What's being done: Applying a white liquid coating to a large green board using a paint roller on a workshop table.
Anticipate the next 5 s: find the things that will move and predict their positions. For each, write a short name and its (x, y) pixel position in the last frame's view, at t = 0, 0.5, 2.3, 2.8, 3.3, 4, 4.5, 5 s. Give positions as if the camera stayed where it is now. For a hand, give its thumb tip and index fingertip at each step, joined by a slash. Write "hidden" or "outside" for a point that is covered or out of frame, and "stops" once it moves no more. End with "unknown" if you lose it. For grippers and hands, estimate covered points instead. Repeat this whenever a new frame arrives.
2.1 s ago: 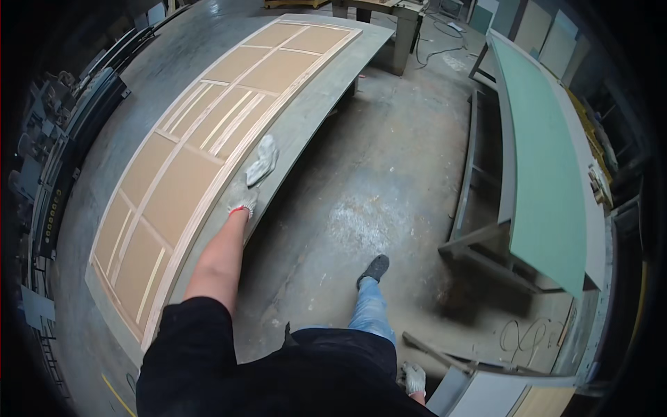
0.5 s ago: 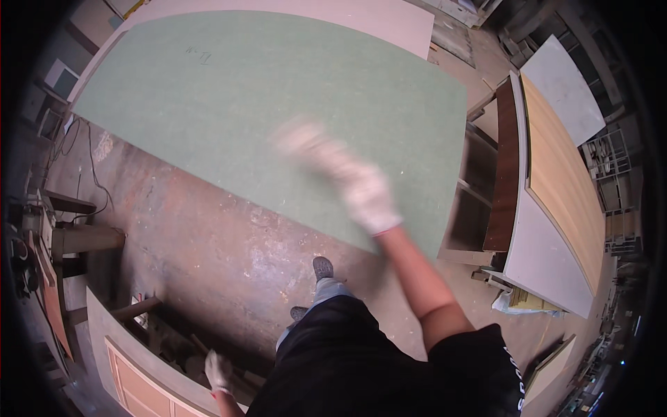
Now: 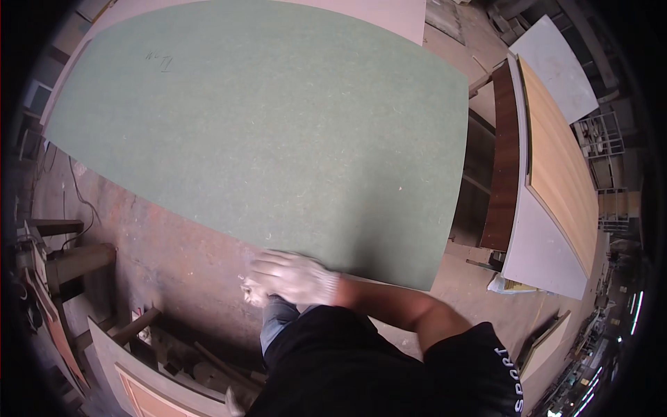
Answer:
white cloth rag: (255, 289) (270, 173) (187, 54) (372, 31) (140, 24) (135, 13) (46, 140) (60, 103)
left hand: (241, 383)/(229, 378) (185, 332)/(188, 334) (238, 162)/(222, 140) (142, 321)/(138, 317) (102, 291)/(106, 293) (72, 205)/(75, 209) (49, 164)/(48, 163) (59, 118)/(57, 111)
right hand: (264, 292)/(249, 276) (306, 204)/(300, 190) (200, 71)/(209, 78) (372, 38)/(371, 21) (130, 29)/(148, 34) (136, 25)/(130, 21) (51, 126)/(51, 126) (69, 85)/(70, 84)

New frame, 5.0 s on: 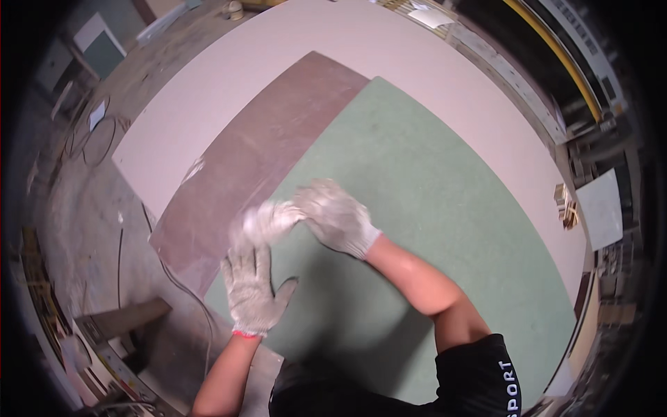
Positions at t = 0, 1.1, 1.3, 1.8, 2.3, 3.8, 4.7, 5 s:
white cloth rag: (269, 220) (531, 254) (299, 239) (460, 319) (479, 358) (522, 376) (549, 321) (567, 291)
left hand: (289, 284)/(262, 247) (283, 282)/(264, 244) (270, 278)/(254, 243) (266, 255)/(255, 227) (274, 249)/(260, 222) (457, 340)/(463, 323) (523, 367)/(532, 351) (521, 371)/(529, 356)
right hand: (321, 197)/(317, 188) (525, 249)/(518, 251) (355, 254)/(352, 244) (438, 350)/(437, 347) (455, 379)/(452, 375) (515, 389)/(515, 385) (543, 333)/(542, 330) (564, 305)/(560, 301)

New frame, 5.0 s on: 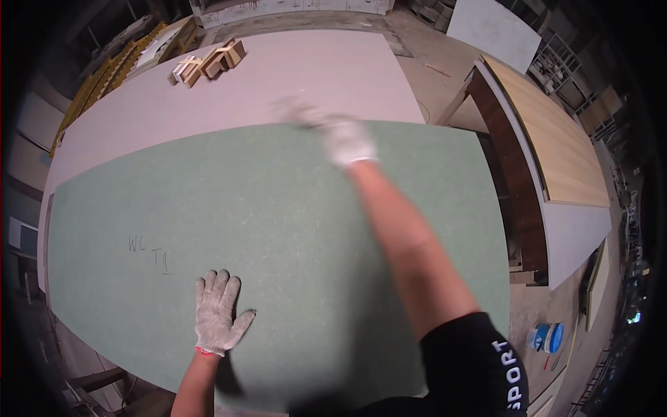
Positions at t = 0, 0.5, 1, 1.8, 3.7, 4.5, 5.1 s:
white cloth rag: (299, 113) (501, 346) (535, 365) (567, 244) hidden hidden hidden
left hand: (255, 316)/(234, 281) (226, 284)/(215, 258) (429, 294)/(430, 273) (509, 299)/(508, 284) (518, 378)/(516, 371) (540, 332)/(539, 323) (546, 369)/(546, 361)
right hand: (327, 133)/(327, 137) (497, 363)/(499, 358) (532, 369)/(527, 369) (571, 253)/(570, 245) outside (525, 403)/(521, 401) (532, 377)/(523, 381)

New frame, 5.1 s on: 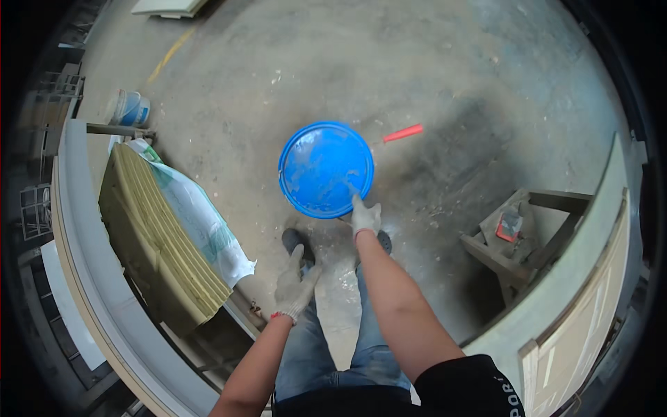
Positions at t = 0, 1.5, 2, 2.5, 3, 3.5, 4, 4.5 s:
blue bucket lid: (326, 169) (327, 174) (323, 172) (326, 174) (306, 153) (228, 206) (241, 237) (235, 256)
black-handled paint roller: (338, 219) (338, 219) (338, 219) (338, 219) (338, 219) (337, 217) (320, 198) (325, 186)
left hand: (322, 270)/(302, 249) (330, 229)/(329, 220) (322, 231)/(321, 217) (320, 223)/(325, 216) (295, 196)/(302, 178) (231, 238)/(220, 223) (243, 271)/(232, 256) (238, 290)/(229, 276)
right hand: (355, 198)/(374, 204) (351, 204)/(357, 206) (338, 204)/(345, 214) (346, 205)/(347, 215) (346, 178)/(345, 187) (367, 259)/(382, 250) (336, 243)/(349, 237) (329, 212)/(333, 201)

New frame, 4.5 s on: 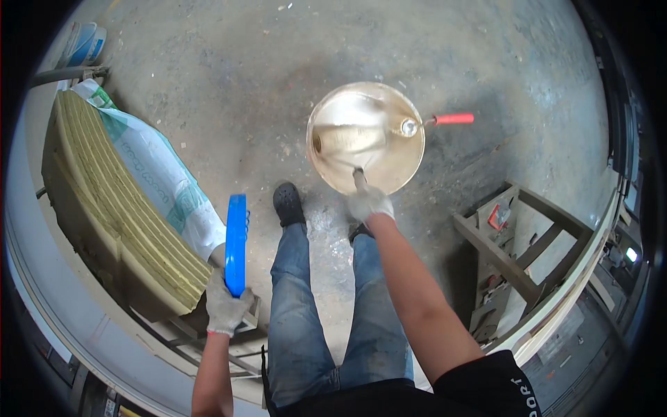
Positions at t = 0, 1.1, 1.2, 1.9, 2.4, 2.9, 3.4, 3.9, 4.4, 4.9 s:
blue bucket lid: (237, 245) (233, 255) (235, 248) (241, 253) (243, 258) (246, 253) (250, 251) (258, 248) (253, 253) (249, 247)
black-handled paint roller: (349, 152) (355, 156) (355, 127) (354, 160) (353, 166) (355, 168) (356, 165) (358, 157) (355, 147) (351, 157)
left hand: (246, 290)/(231, 274) (244, 300)/(228, 280) (248, 294)/(231, 277) (246, 301)/(229, 279) (253, 303)/(238, 289) (252, 302)/(236, 287) (257, 300)/(242, 284) (265, 301)/(249, 284) (262, 302)/(245, 287) (259, 301)/(242, 283)
right hand: (361, 191)/(362, 175) (378, 198)/(377, 176) (373, 186)/(374, 166) (377, 198)/(372, 179) (382, 205)/(375, 187) (386, 206)/(379, 180) (382, 208)/(376, 187) (385, 201)/(379, 178) (381, 193)/(375, 171) (383, 227)/(384, 197)

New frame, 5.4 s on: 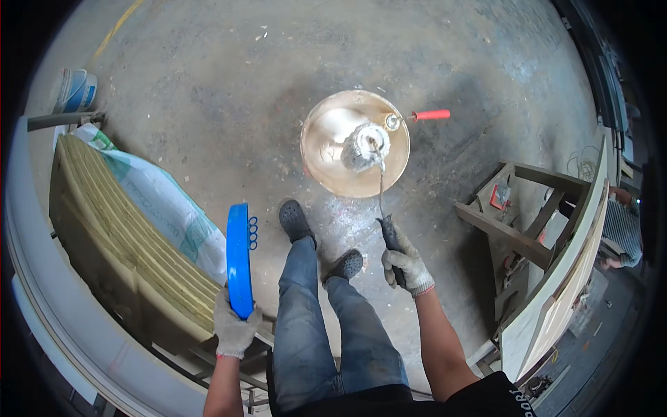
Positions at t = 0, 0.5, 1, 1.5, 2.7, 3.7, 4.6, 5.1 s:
blue bucket lid: (240, 261) (270, 307) (284, 320) (275, 311) (275, 314) (273, 309) (249, 290) (263, 294)
black-handled paint roller: (370, 158) (379, 173) (348, 193) (367, 181) (386, 159) (436, 180) (426, 180) (456, 197)
left hand: (258, 312)/(237, 295) (290, 338)/(264, 327) (298, 352)/(277, 339) (275, 343)/(245, 322) (291, 344)/(267, 333) (283, 337)/(261, 325) (247, 311)/(223, 292) (257, 313)/(241, 303)
right hand: (386, 257)/(387, 225) (415, 281)/(417, 237) (398, 278)/(402, 240) (404, 265)/(407, 234) (420, 253)/(431, 232) (417, 274)/(399, 277) (397, 276)/(395, 294) (445, 289)/(428, 267)

